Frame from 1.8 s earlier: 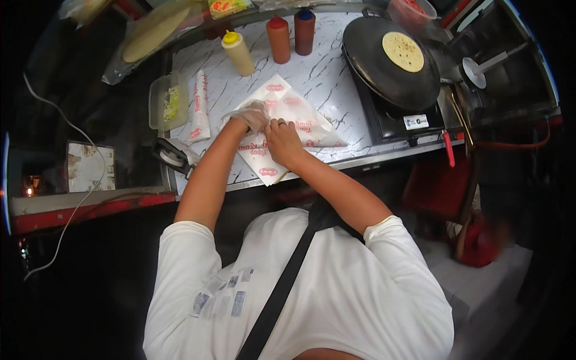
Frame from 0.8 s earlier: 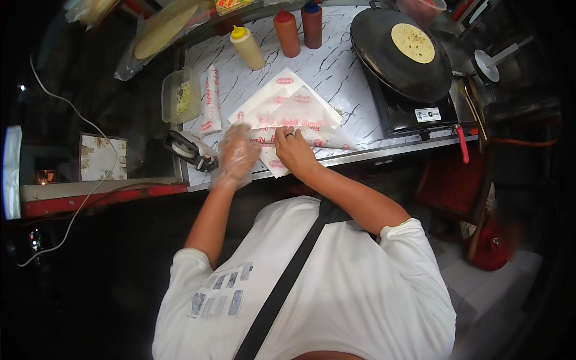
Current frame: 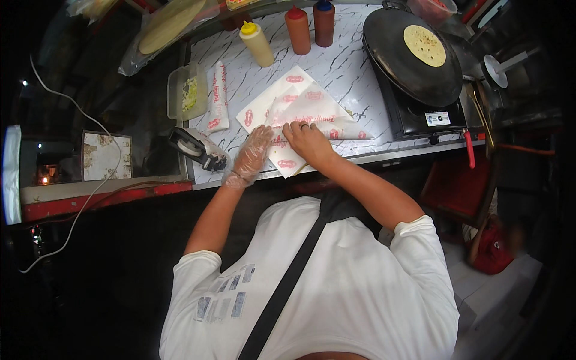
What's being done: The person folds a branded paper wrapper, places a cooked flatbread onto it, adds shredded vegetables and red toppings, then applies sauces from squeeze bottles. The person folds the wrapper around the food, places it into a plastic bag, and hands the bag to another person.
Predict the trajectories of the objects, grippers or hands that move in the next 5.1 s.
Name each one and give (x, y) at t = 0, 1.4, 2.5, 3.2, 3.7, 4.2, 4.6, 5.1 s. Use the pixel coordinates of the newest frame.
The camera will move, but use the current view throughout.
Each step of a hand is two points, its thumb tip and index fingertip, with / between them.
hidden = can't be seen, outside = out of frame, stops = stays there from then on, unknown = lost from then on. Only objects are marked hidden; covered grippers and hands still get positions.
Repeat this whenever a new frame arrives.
kebab rolled in branded paper: (311, 130) (318, 118) (310, 96) (265, 103) (276, 115) (268, 130) (238, 145) (231, 135)
gold metal tongs: (482, 117) (482, 117) (482, 117) (482, 117) (479, 112) (453, 62) (391, 74) (296, 106)
left hand: (267, 142)/(272, 130) (270, 116)/(271, 114) (294, 118)/(289, 95) (267, 125)/(263, 111) (294, 147)/(288, 135) (289, 161)/(283, 149) (260, 173)/(257, 157) (248, 167)/(249, 159)
right hand: (297, 140)/(287, 124) (301, 124)/(297, 113) (302, 102)/(301, 92) (411, 178)/(409, 175) (484, 134)/(491, 138) (481, 88)/(480, 72) (445, 96)/(455, 77) (292, 132)/(301, 115)

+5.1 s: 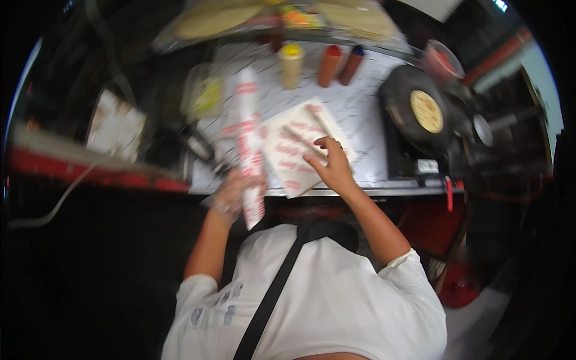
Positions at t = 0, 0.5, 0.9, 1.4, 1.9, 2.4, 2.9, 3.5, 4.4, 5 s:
kebab rolled in branded paper: (249, 146) (205, 155) (180, 154) (194, 146) (246, 143) (296, 115) (293, 168) (286, 159) (277, 153) (277, 148)
gold metal tongs: (311, 133) (324, 140) stops
left hand: (260, 181)/(260, 174) (238, 186)/(237, 185) (213, 182)/(210, 181) (224, 175)/(217, 165) (225, 155)/(256, 166) (300, 168)/(291, 149) (279, 173)/(280, 148) (277, 194)/(272, 198) (291, 205)/(282, 183) (298, 203)/(287, 180)
right hand: (306, 157)/(316, 143) (229, 149)/(233, 149) (223, 168)/(226, 172) (248, 168)/(254, 167) (253, 166)/(258, 157) (290, 156)/(290, 132) (290, 166)/(288, 146) (298, 190)/(304, 196) (279, 179)/(280, 158) (213, 169)/(216, 169)

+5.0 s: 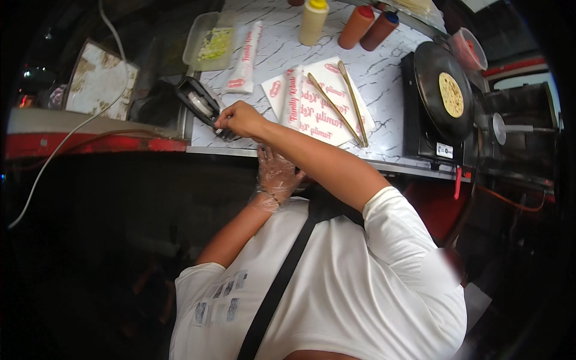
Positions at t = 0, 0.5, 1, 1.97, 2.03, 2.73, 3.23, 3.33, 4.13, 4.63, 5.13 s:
kebab rolled in branded paper: (291, 106) (291, 105) (290, 109) (263, 47) (263, 46) (260, 53) stops
gold metal tongs: (343, 105) (343, 105) (343, 105) (372, 121) (375, 123) (471, 153) (465, 122) (466, 114) (371, 134) (361, 134) (374, 133)
small toasted flatbread: (451, 94) (451, 94) (451, 94) (451, 94) (451, 94) (451, 94) (451, 93) (450, 85) (333, 104) stops
stack of branded paper wrappers: (319, 106) (319, 106) (319, 106) (319, 106) (319, 106) (319, 111) (326, 118) (327, 119) (332, 105) stops
left hand: (306, 168)/(296, 142) (305, 168)/(297, 142) (303, 169)/(299, 143) (261, 59)/(263, 33) (258, 61)/(256, 36) (293, 90)/(271, 73) (302, 96)/(284, 79) (303, 94)/(286, 79) (314, 97)/(318, 84) (218, 52)/(219, 48) (203, 40)/(201, 36)
right hand: (215, 126)/(219, 126) (265, 139)/(266, 136) (287, 130)/(296, 124) (374, 152)/(383, 146) (378, 159)/(387, 152) (463, 187)/(475, 176) (466, 151)/(469, 137) (468, 144)/(472, 133) (386, 172)/(393, 155) (380, 170)/(385, 154) (390, 171)/(396, 153)

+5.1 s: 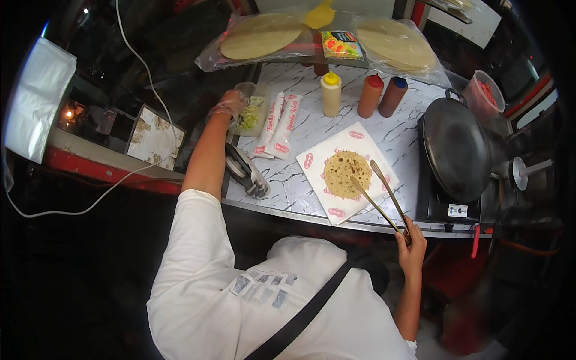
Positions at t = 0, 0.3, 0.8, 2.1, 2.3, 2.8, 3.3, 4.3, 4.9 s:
gold metal tongs: (383, 200) (394, 202) (397, 212) (384, 203) (380, 210) (427, 210) (491, 168) (471, 137) (494, 158)
portion of red meat slices: hidden hidden hidden hidden hidden hidden (479, 138) (470, 124) (485, 134)
left hand: (243, 106)/(241, 101) (267, 112)/(268, 108) (336, 179)/(345, 167) (257, 102)/(255, 101) (328, 153)/(331, 150) (334, 163)/(336, 159) (335, 168)/(336, 155) (304, 184)/(304, 167) (291, 176)/(290, 164)
right hand: (398, 234)/(406, 217) (408, 237)/(417, 221) (410, 242)/(418, 227) (397, 236)/(406, 222) (397, 241)/(402, 226) (435, 249)/(445, 235) (488, 185)/(488, 184) (474, 151)/(473, 156) (506, 186)/(501, 180)

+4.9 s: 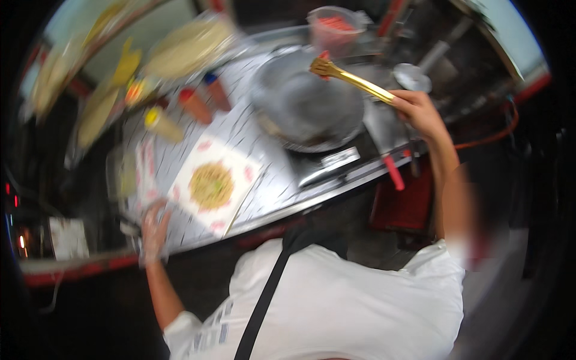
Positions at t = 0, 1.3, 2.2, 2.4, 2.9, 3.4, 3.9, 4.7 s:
gold metal tongs: (356, 82) (238, 206) (374, 107) (410, 100) (374, 79) (361, 83) (373, 76) (239, 194)
portion of red meat slices: (322, 66) (210, 194) stops
small portion of red meat slices: hidden hidden hidden (345, 70) (345, 70) (330, 70) (341, 63) (215, 185)
left hand: (168, 213)/(164, 203) (198, 202)/(196, 196) (204, 210)/(201, 198) (196, 205)/(187, 191) (211, 198)/(203, 186) (209, 205)/(202, 191) (185, 232)/(175, 223) (216, 203)/(211, 178)
right hand: (388, 102)/(381, 99) (286, 209)/(278, 197) (395, 144)/(398, 128) (407, 119)/(409, 112) (366, 99)/(364, 93) (358, 92)/(357, 97) (374, 88)/(372, 91) (284, 204)/(279, 190)

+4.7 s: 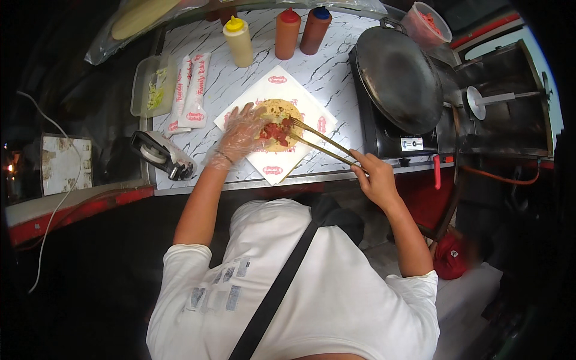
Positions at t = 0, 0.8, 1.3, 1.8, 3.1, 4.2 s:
gold metal tongs: (324, 144) outside outside stops
blue-capped dark sauce bottle: (315, 31) (315, 31) (315, 31) (293, 97) (320, 41) (308, 32)
red-capped orange sauce bottle: (287, 34) (287, 34) (287, 34) (287, 34) (287, 34) (337, 100)
left hand: (268, 145)/(270, 116) (236, 173)/(232, 151) (203, 246)/(204, 240) (199, 251)/(198, 248) (195, 233)/(194, 229) (196, 230)/(195, 228)
right hand: (354, 168)/(353, 152) (375, 14)/(386, 8) (304, 54)/(326, 42) (326, 105)/(356, 74) (330, 40)/(316, 37) (337, 88)/(352, 67)

